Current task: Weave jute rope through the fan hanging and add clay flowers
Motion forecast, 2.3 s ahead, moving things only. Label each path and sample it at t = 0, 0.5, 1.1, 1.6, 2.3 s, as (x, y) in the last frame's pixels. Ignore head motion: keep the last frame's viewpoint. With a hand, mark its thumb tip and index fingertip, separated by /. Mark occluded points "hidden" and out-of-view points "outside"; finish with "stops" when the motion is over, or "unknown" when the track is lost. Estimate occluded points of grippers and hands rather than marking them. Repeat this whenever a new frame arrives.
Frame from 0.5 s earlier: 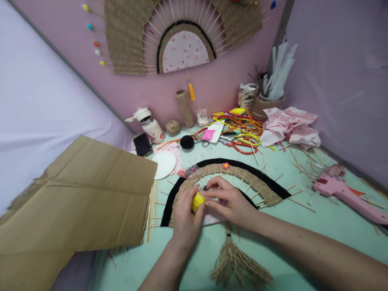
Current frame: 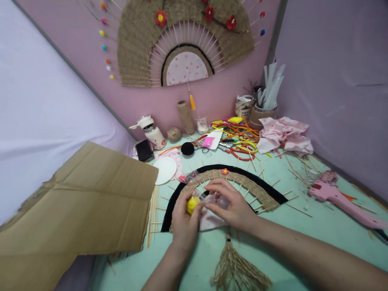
small plastic bag of yellow clay: (193, 205) (201, 204) (204, 214) (203, 213) (181, 180)
left hand: (199, 203)/(196, 193) (207, 206)/(201, 196) (203, 205)/(206, 210) (200, 202)/(207, 204) (172, 191)/(170, 182)
right hand: (207, 206)/(203, 191) (210, 198)/(209, 201) (210, 205)/(209, 209) (208, 203)/(205, 201) (183, 165)/(183, 167)

